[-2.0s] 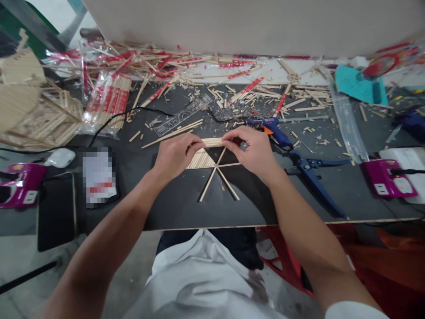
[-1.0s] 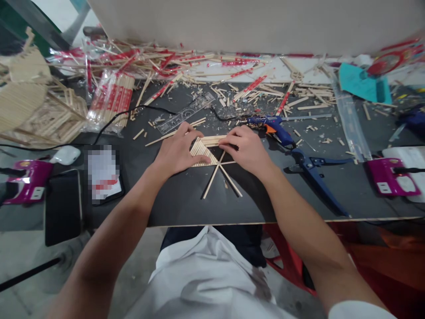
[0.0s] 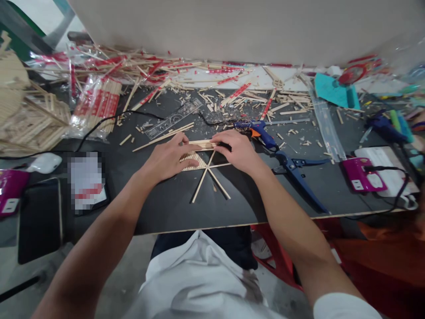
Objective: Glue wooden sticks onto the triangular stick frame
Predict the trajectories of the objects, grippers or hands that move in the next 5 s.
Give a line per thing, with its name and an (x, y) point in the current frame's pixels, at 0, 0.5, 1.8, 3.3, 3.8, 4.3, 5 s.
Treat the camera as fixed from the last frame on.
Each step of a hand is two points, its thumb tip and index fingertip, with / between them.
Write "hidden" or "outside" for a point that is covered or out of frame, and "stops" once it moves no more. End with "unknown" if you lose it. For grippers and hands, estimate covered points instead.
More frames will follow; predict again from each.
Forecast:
left hand: (199, 161)/(200, 149) (200, 161)/(199, 151) (201, 160)/(190, 140) (197, 161)/(198, 153) (198, 161)/(196, 154) (194, 157)/(191, 149) (196, 163)/(192, 149)
right hand: (214, 146)/(209, 144) (219, 141)/(211, 142) (198, 157)/(195, 154) (227, 141)/(221, 144) (222, 144)/(219, 146) (222, 145)/(219, 146) (207, 152)/(206, 154)

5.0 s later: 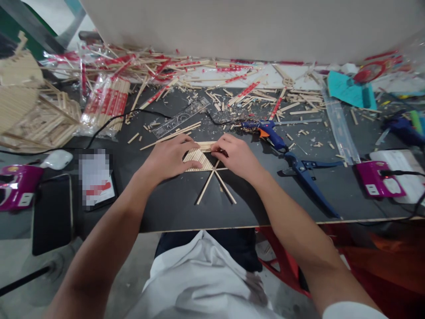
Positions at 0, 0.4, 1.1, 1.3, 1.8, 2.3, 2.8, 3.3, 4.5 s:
blue and orange glue gun: (268, 131) (268, 131) (268, 131) (268, 131) (265, 129) (271, 120) (266, 118) (265, 118) (253, 119)
long wooden stick: (171, 136) (171, 136) (171, 136) (171, 136) (171, 136) (176, 132) (175, 132) (171, 134) (185, 124)
left hand: (203, 163)/(198, 148) (203, 164)/(199, 150) (202, 167)/(201, 145) (203, 173)/(203, 144) (189, 148)/(187, 131) (177, 140)/(176, 142) (172, 135)/(174, 137) (169, 133)/(170, 138) (178, 135)/(185, 133)
right hand: (214, 152)/(213, 154) (213, 149)/(212, 153) (235, 138)/(238, 139) (244, 129)/(245, 133) (249, 137)/(270, 131) (263, 131)/(275, 124) (247, 127)/(269, 122) (251, 129)/(266, 123) (246, 134)/(253, 126)

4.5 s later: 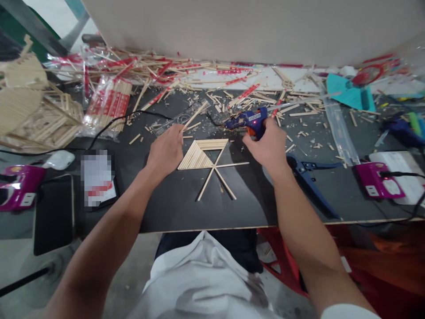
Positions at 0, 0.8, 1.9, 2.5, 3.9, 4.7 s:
blue and orange glue gun: (254, 121) (264, 127) stops
long wooden stick: (186, 125) (173, 113) (214, 148) (231, 147) (215, 150) (222, 139)
left hand: (179, 135)/(185, 133) (197, 139)/(203, 135) (202, 147)/(204, 146) (206, 149)/(206, 149) (207, 150)/(207, 151) (189, 131)/(190, 136)
right hand: (246, 135)/(253, 127) (217, 150)/(218, 143) (221, 148)/(218, 148) (216, 150)/(212, 151) (217, 149)/(216, 153) (262, 121)/(254, 125)

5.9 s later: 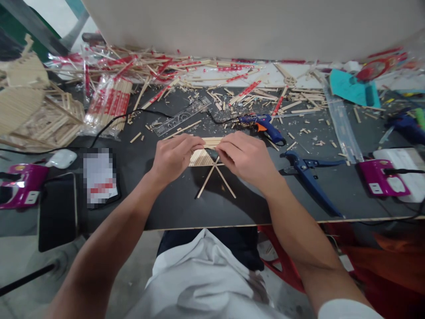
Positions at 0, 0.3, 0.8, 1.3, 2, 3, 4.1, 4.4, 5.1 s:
long wooden stick: (214, 148) (214, 149) (215, 148) (218, 148) (218, 149) (219, 148) (238, 150) stops
right hand: (218, 150)/(219, 156) (219, 148)/(218, 155) (217, 149)/(214, 152) (225, 142)/(219, 146) (218, 147)/(213, 150) (222, 144)/(218, 148) (224, 150)/(224, 152) stops

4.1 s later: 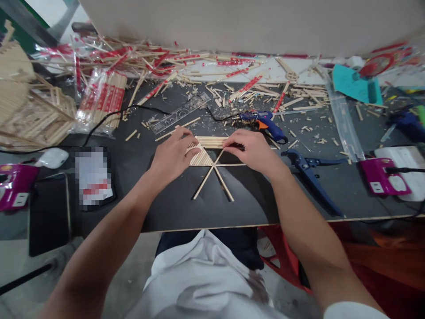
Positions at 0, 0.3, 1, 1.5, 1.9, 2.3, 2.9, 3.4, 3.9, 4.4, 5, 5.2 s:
left hand: (197, 149)/(197, 145) (198, 150)/(199, 145) (198, 149)/(201, 147) (195, 152)/(204, 152) (202, 155)/(203, 152) (203, 155)/(203, 152) (205, 154)/(202, 153) (205, 153)/(202, 146) (204, 154)/(203, 151) (205, 152)/(204, 151) (211, 146)/(209, 151) (212, 147)/(212, 153)

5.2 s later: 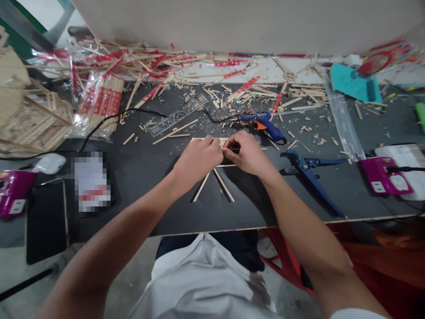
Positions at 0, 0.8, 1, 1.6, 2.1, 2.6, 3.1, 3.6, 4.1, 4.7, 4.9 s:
long wooden stick: (234, 149) (237, 144) (235, 145) (232, 147) (233, 147) (239, 141) (238, 140) (233, 139) (233, 124) stops
blue cutting pliers: (308, 172) (308, 172) (308, 172) (308, 172) (308, 172) (308, 172) (308, 172) (317, 178) (245, 179) (220, 161) (218, 160)
left hand: (210, 149)/(211, 155) (200, 152)/(205, 155) (196, 156)/(202, 158) (200, 154)/(203, 158) (199, 155)/(204, 157) (193, 153)/(204, 154) (190, 155)/(202, 154) (187, 152)/(197, 151) (194, 147)/(199, 146) (196, 150)/(201, 146) (195, 150)/(200, 148)
right hand: (224, 150)/(226, 150) (220, 149)/(221, 152) (217, 152)/(221, 158) (215, 152)/(217, 155) (213, 153)/(216, 156) (302, 169)/(311, 154) (314, 188)/(326, 161) (313, 183)/(314, 167) (250, 180)/(249, 193) (225, 168)/(226, 181) (224, 167)/(227, 182)

